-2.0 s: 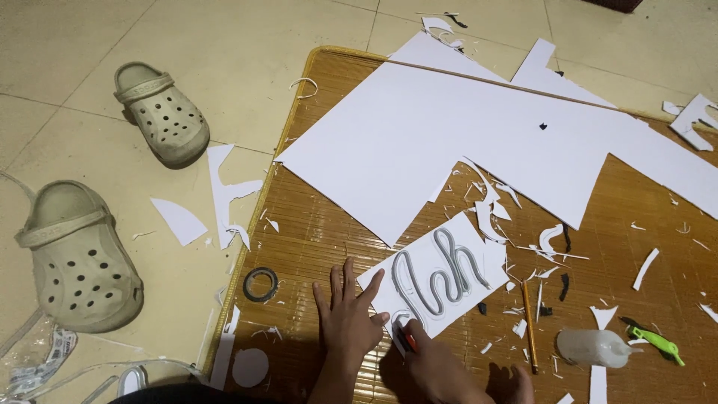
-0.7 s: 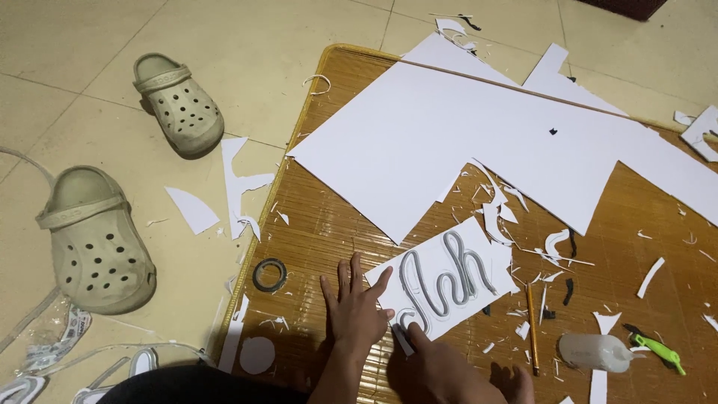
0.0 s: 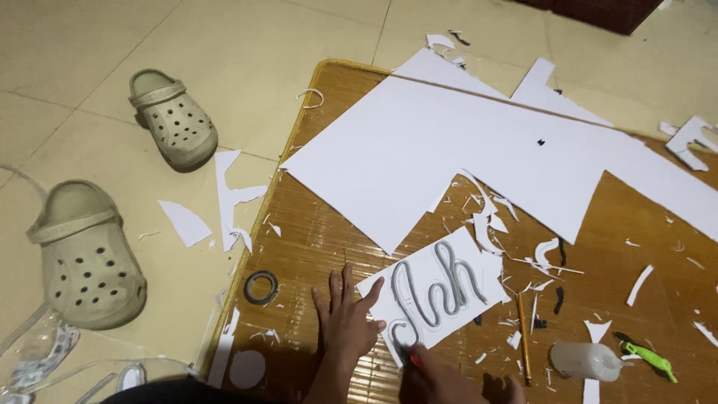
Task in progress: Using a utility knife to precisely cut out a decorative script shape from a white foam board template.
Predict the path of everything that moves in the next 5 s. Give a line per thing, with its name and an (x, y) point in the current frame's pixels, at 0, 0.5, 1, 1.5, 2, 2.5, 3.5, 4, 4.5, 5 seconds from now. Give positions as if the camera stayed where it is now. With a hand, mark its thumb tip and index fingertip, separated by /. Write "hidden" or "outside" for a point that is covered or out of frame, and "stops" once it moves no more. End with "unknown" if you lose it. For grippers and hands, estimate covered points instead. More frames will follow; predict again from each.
small white foam board with gray script lettering: (429, 294) (441, 291) (430, 297) (426, 293) (429, 292) (429, 286) (439, 284) (434, 285) stops
orange and black utility knife: (412, 357) (444, 351) (434, 359) (423, 368) (411, 379) hidden hidden hidden hidden (434, 353)
left hand: (380, 323)/(379, 280) (391, 305)/(379, 281) (400, 333)/(401, 328) (387, 339)/(390, 345) (386, 336)/(392, 337) (389, 334)/(392, 327) (390, 334)/(393, 331) (397, 336)/(397, 319) (396, 343)/(402, 316) (384, 329)/(385, 314)
right hand: (407, 371)/(402, 357) (441, 339)/(436, 337) (419, 335)/(419, 336) (409, 332)/(410, 332) (414, 327)/(407, 329) (417, 325)/(418, 320) (419, 328)/(426, 315) (419, 323)/(420, 317) (426, 326)/(418, 316) (416, 327)/(402, 337)

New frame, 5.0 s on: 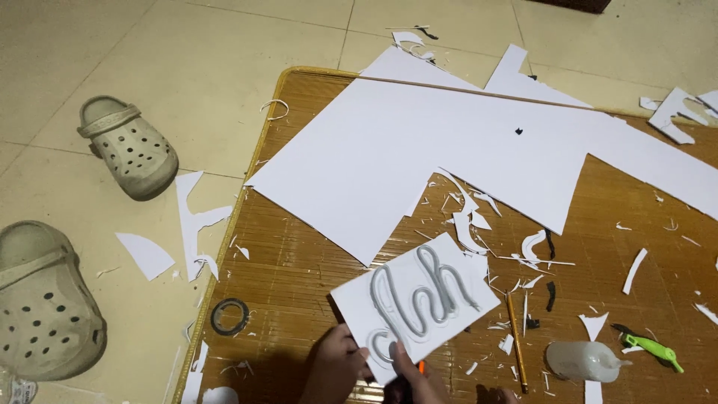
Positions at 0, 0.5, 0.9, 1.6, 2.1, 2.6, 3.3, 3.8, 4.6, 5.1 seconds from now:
small white foam board with gray script lettering: (416, 304) (406, 283) (401, 280) (400, 281) (401, 281) (401, 281) (400, 283) (399, 283) (401, 286) (410, 281)
orange and black utility knife: (420, 371) (402, 352) (381, 335) (372, 344) (360, 346) (356, 330) (358, 334) (363, 337) (406, 345) (413, 335)
left hand: (363, 352)/(365, 335) (329, 323)/(330, 289) (340, 315)/(304, 280) (339, 321)/(306, 280) (337, 324)/(306, 281) (338, 324)/(306, 280) (337, 326)/(304, 280) (337, 324)/(303, 280) (339, 324)/(307, 280) (355, 313)/(341, 303)
right hand: (398, 346)/(387, 356) (393, 367)/(392, 343) (377, 353)/(380, 322) (370, 352)/(371, 325) (349, 343)/(357, 325) (364, 350)/(354, 327) (359, 350)/(352, 332) (376, 357)/(358, 330) (405, 360)/(403, 340) (400, 324)/(396, 327)

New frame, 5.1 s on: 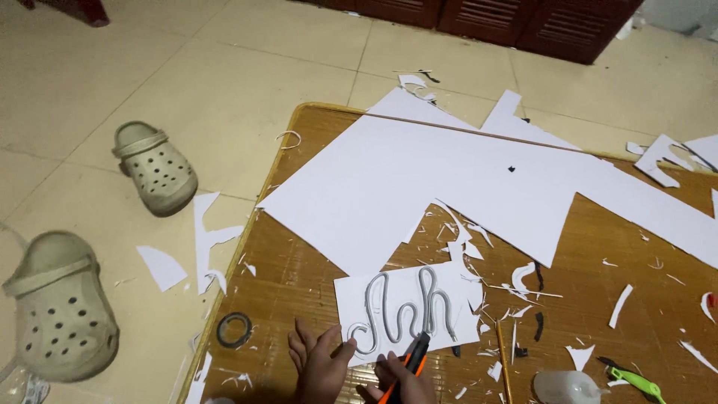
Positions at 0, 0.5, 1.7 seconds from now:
small white foam board with gray script lettering: (406, 312) (413, 301) (398, 254)
orange and black utility knife: (408, 367) (408, 362) (413, 319)
left hand: (351, 341)/(338, 331) (363, 345)/(348, 330) (378, 316)/(370, 314)
right hand: (395, 355)/(392, 359) (401, 350)/(395, 348) (410, 303)/(401, 304)

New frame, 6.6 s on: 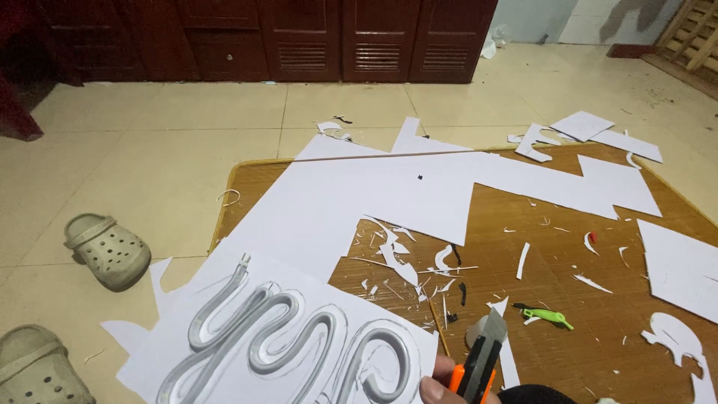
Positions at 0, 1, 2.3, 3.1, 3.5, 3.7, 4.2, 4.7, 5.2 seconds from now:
small white foam board with gray script lettering: hidden (299, 322) (276, 319) stops
orange and black utility knife: hidden (456, 371) (347, 356) (343, 356) stops

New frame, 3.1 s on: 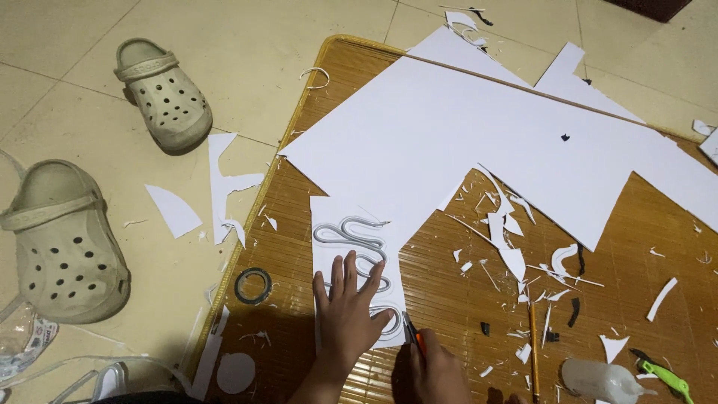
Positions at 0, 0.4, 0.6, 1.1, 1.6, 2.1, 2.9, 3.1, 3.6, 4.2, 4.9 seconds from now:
right hand: (415, 351)/(418, 340) (416, 342)/(420, 344) (414, 339)/(418, 344) (413, 345)/(419, 342) (414, 348)/(413, 346) (411, 350)/(412, 352) (411, 353)/(403, 356) (416, 359)/(413, 355) (411, 347)/(412, 345) (417, 347)/(419, 340) (413, 347)/(410, 352)

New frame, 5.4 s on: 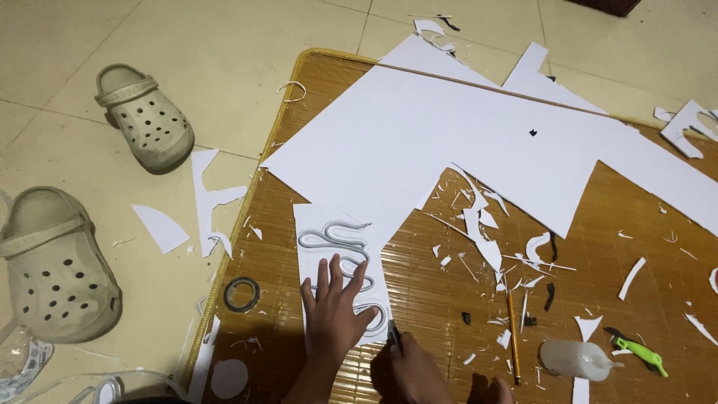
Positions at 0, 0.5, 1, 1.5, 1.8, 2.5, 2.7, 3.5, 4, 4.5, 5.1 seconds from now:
small white foam board with gray script lettering: (342, 276) (343, 275) (341, 274) (343, 275) (342, 276) (341, 276) (343, 275) (384, 299) (386, 282) (388, 272) (386, 267)
orange and black utility knife: (396, 338) (398, 335) (395, 332) (394, 331) (394, 330) (393, 336) (394, 339) (407, 365) (392, 349) (389, 324) (389, 330)
left hand: (376, 311)/(362, 263) (376, 311)/(362, 262) (375, 310)/(362, 261) (375, 310)/(362, 260) (375, 310)/(360, 262) (375, 309)/(362, 262) (375, 311)/(363, 263) (371, 350)/(402, 298) (366, 328)/(362, 263) (363, 316)/(347, 256) (368, 310)/(343, 254)
right hand: (397, 348)/(394, 350) (398, 349)/(399, 351) (393, 345)/(396, 350) (393, 347)/(399, 346) (397, 342)/(395, 345) (393, 348)/(395, 354) (393, 349)/(387, 359) (405, 382)/(408, 371) (393, 360)/(397, 354) (391, 340)/(395, 337) (389, 344)/(392, 345)

